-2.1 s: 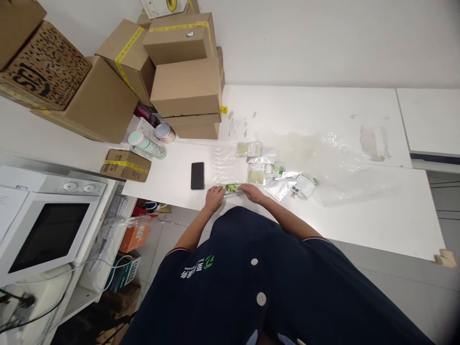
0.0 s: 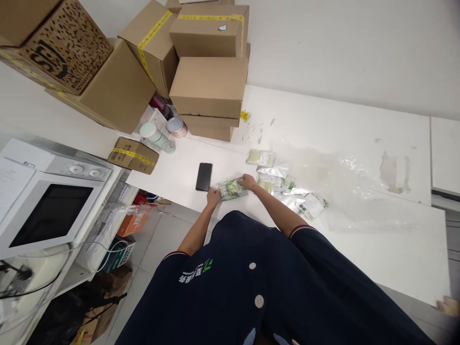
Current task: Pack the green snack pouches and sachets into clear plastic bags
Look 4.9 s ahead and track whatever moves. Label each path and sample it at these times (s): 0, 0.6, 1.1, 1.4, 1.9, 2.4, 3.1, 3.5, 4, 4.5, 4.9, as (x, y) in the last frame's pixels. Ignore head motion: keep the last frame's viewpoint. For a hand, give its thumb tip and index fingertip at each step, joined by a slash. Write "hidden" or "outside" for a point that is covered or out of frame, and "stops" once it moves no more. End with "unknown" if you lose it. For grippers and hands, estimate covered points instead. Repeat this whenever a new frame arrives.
green snack pouch: (231, 189) (236, 194) (237, 201) (240, 203) (242, 206) (240, 207) (232, 175) (230, 168) stops
clear plastic bag: (231, 188) (236, 191) (236, 197) (240, 199) (242, 204) (240, 205) (232, 174) (230, 168) stops
clear plastic bag: hidden hidden hidden hidden hidden hidden (350, 178) (350, 178) (371, 175) (258, 181) (255, 182)
left hand: (219, 189)/(218, 190) (228, 184)/(225, 182) (231, 186)/(227, 187) (238, 189)/(234, 189) (236, 193)/(239, 195) (240, 200)/(236, 200) (228, 190)/(234, 183) (229, 187)/(232, 180) (239, 183)/(240, 178) (247, 178)/(248, 182) (244, 180)/(244, 182)
right hand: (238, 182)/(241, 181) (240, 190)/(243, 181) (241, 193)/(244, 193) (242, 187)/(243, 186) (248, 195)/(246, 197) (244, 202)/(248, 201) (238, 186)/(235, 186) (281, 185)/(277, 183) (354, 187)/(344, 187) (267, 203)/(261, 201) (256, 192)/(257, 185)

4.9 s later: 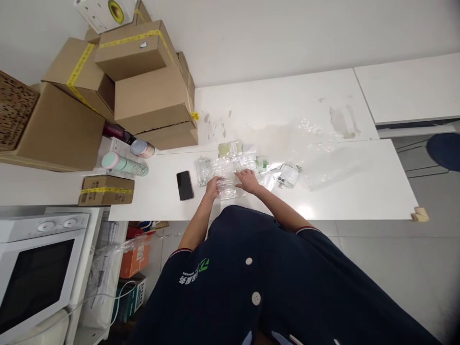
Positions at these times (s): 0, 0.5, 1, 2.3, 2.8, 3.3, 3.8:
pale green sachet: (243, 175) (243, 175) (244, 174) (217, 198) (213, 190) (213, 191) (216, 194)
clear plastic bag: (231, 174) (213, 174) (218, 179) (215, 178) (206, 177) (207, 179) (215, 193)
left hand: (220, 176)/(222, 178) (197, 163)/(198, 164) (201, 189)/(196, 186) (212, 208)/(213, 202) (203, 187)/(201, 191) (205, 192)/(202, 187) (207, 188)/(212, 194)
right hand: (236, 183)/(234, 176) (226, 201)/(229, 200) (252, 175)/(253, 180) (229, 205)/(221, 196) (220, 183)/(215, 177) (224, 186)/(218, 187) (221, 186)/(219, 187)

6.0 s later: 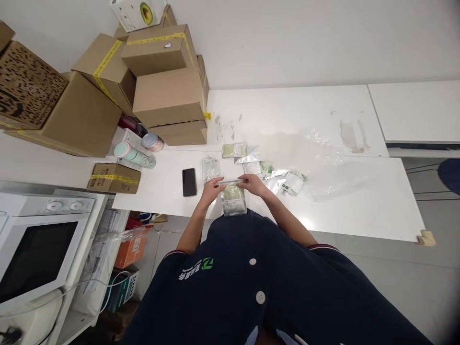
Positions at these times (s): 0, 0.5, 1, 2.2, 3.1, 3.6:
pale green sachet: (233, 197) (219, 196) (215, 186) stops
clear plastic bag: (233, 196) (218, 197) (214, 187) stops
silver foil sachet: (274, 185) (274, 185) (274, 185) (274, 185) (272, 186) (284, 184)
clear plastic bag: hidden (311, 152) (311, 152) (290, 139) (242, 172) (243, 174)
left hand: (226, 185)/(224, 178) (216, 190)/(214, 190) (210, 181)/(208, 181) (247, 180)/(253, 185) (226, 184)/(226, 186) (229, 193)/(228, 194)
right hand: (237, 184)/(237, 181) (228, 186)/(230, 184) (268, 178)/(267, 179) (309, 144)/(305, 151) (271, 190)/(275, 194) (286, 183)/(283, 187)

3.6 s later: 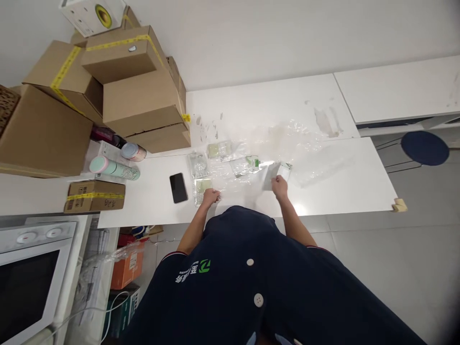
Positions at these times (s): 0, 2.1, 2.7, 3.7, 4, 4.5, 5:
silver foil sachet: (271, 176) (229, 194) (229, 186) (230, 183) (233, 182) (236, 192) (237, 195)
clear plastic bag: (231, 172) (228, 177) (232, 171) (230, 178) (233, 181) (240, 181) (238, 186)
left hand: (220, 193)/(220, 194) (227, 206)/(223, 194) (222, 188)/(217, 183) unknown

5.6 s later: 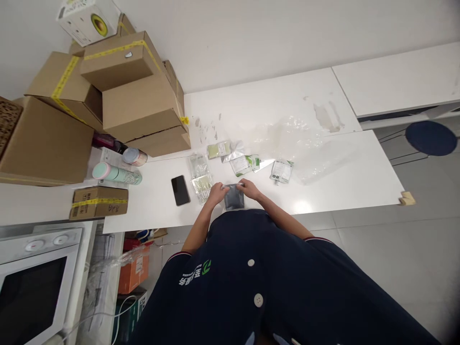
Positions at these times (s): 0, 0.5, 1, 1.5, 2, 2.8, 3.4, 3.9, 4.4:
silver foil sachet: (234, 197) (229, 193) (225, 185) stops
clear plastic bag: (234, 196) (229, 193) (225, 185) stops
green snack pouch with white back: (282, 171) (282, 171) (282, 171) (282, 171) (282, 171) (282, 169) (279, 171) (310, 163) (257, 190)
clear plastic bag: (295, 137) (295, 137) (295, 137) (296, 115) (238, 160) (240, 165) (243, 167) (247, 165) (250, 172)
left hand: (228, 188)/(225, 190) (232, 194)/(230, 182) (232, 195)/(228, 181) (235, 184)/(229, 175) (236, 169)/(238, 165) (236, 190)/(241, 186) (227, 184)/(233, 177) (242, 195)/(250, 191) (240, 196)/(245, 186)
right hand: (237, 187)/(238, 187) (233, 186)/(233, 184) (280, 150)/(286, 145) (327, 120)/(317, 132) (264, 170)/(265, 172) (276, 184)/(277, 174) (286, 182)/(287, 174) (321, 177)/(317, 176) (267, 190)/(268, 188)

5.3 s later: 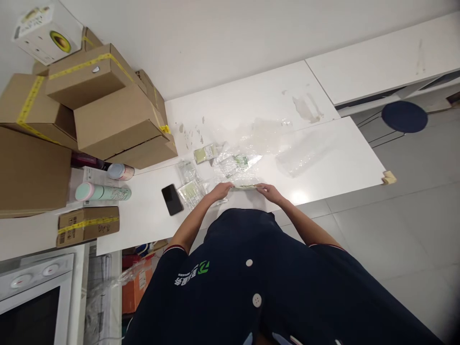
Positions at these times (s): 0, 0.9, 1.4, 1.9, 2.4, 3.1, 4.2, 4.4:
green snack pouch with white back: (244, 186) (249, 177) (248, 187) (247, 179) (248, 193) (244, 194) (229, 187) (228, 188)
clear plastic bag: (239, 167) (243, 162) (244, 184) (240, 177) (244, 190) (244, 192) (229, 187) (228, 188)
clear plastic bag: (303, 152) (303, 152) (303, 152) (303, 152) (303, 152) (303, 152) (302, 155) (282, 145)
left hand: (230, 186)/(234, 185) (240, 184)/(244, 174) (236, 185)/(242, 181) (236, 193)/(245, 185) (228, 191)/(236, 181) (239, 193)/(243, 184) (233, 197)/(234, 186) (233, 197)/(234, 186)
right hand: (258, 188)/(255, 188) (258, 188)/(256, 173) (257, 188)/(255, 189) (252, 177)/(256, 169) (249, 188)/(248, 188) (249, 191)/(248, 189) (284, 158)/(288, 154) (269, 153)/(271, 145)

